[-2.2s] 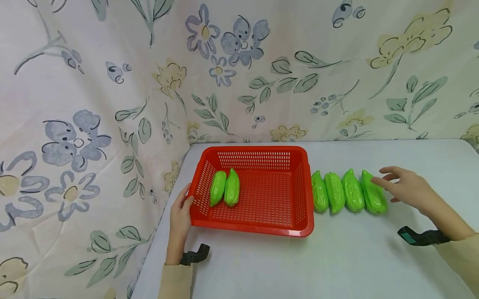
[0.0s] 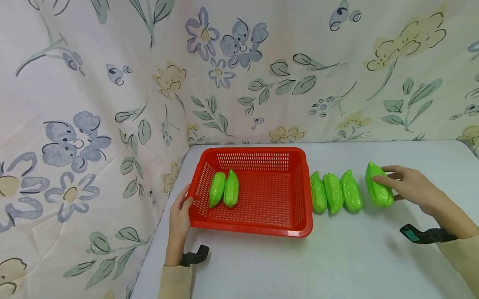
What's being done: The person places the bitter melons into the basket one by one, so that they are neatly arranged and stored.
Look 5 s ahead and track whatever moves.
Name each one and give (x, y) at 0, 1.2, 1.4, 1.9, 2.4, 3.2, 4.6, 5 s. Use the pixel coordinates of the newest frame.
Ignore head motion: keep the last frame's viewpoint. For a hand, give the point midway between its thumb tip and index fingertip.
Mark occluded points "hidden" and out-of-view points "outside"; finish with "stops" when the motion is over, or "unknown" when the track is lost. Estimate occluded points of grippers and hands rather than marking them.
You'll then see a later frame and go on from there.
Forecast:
green bitter melon: (379, 185) (369, 173) (357, 171) (317, 172) (289, 173) (251, 171) (244, 184) (245, 189)
right hand: (381, 174) (370, 160) (357, 159) (316, 160) (287, 160) (248, 161) (241, 177) (243, 183)

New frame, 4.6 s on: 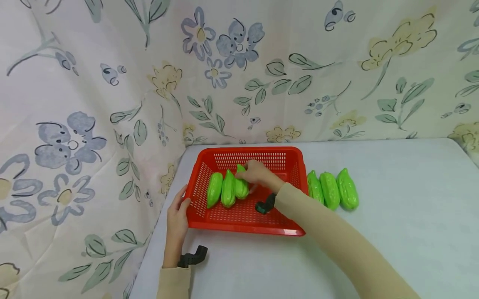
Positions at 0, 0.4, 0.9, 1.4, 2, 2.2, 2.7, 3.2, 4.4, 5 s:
right hand: (238, 177) (240, 183) (240, 182) (239, 185) (242, 179) (244, 173) (240, 163) (237, 166) (305, 161) (346, 162)

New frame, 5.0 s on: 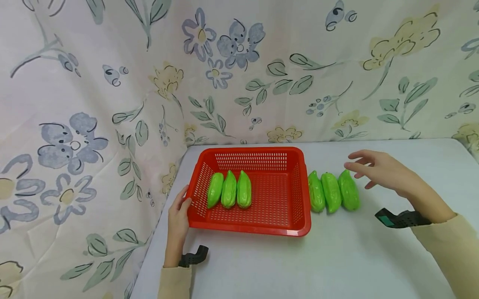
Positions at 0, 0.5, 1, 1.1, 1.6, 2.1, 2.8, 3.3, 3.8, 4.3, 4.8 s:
green bitter melon: (349, 191) (349, 191) (349, 191) (349, 191) (349, 192) (349, 192) (358, 183) (364, 174) (368, 168) (369, 164) (366, 162)
right hand: (347, 162) (350, 171) (344, 180) (344, 181) (342, 183) (343, 183) (353, 172) (362, 162) (366, 156) (367, 149) (363, 148)

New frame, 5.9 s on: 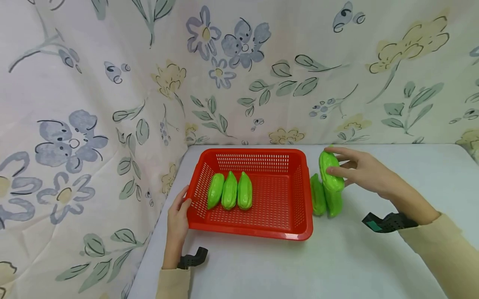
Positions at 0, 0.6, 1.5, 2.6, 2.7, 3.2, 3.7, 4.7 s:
green bitter melon: (331, 171) (301, 173) (272, 174) (259, 192) stops
right hand: (326, 160) (296, 163) (265, 165) (252, 186) (252, 186) (252, 185) (252, 185) (253, 167)

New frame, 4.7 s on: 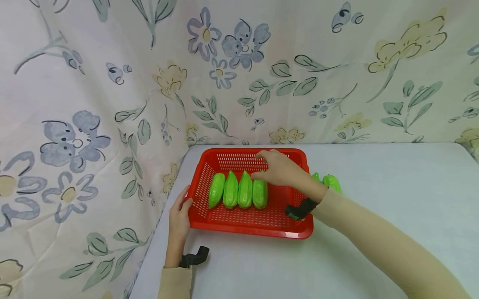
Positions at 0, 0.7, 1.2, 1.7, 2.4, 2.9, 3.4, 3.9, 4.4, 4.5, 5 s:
green bitter melon: (332, 184) (332, 184) (332, 184) (332, 184) (333, 195) (335, 194) (335, 194) (344, 178) (347, 170) (345, 169) (313, 170)
right hand: (253, 167) (304, 157) (336, 157) (331, 172) (325, 178) (325, 181) (325, 181) (336, 165) (339, 155) (336, 154) (303, 156)

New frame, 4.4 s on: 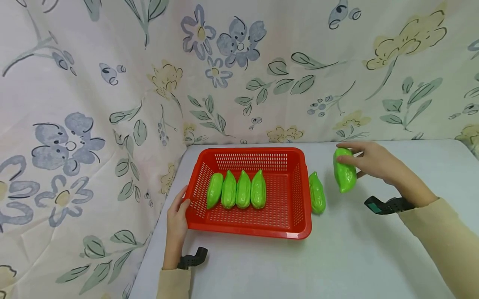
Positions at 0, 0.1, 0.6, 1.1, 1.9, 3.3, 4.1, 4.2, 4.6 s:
green bitter melon: (345, 169) (343, 169) (310, 170) (280, 178) (272, 190) stops
right hand: (337, 154) (335, 153) (301, 155) (272, 164) (265, 177) (266, 180) (266, 163) (266, 163) (277, 164)

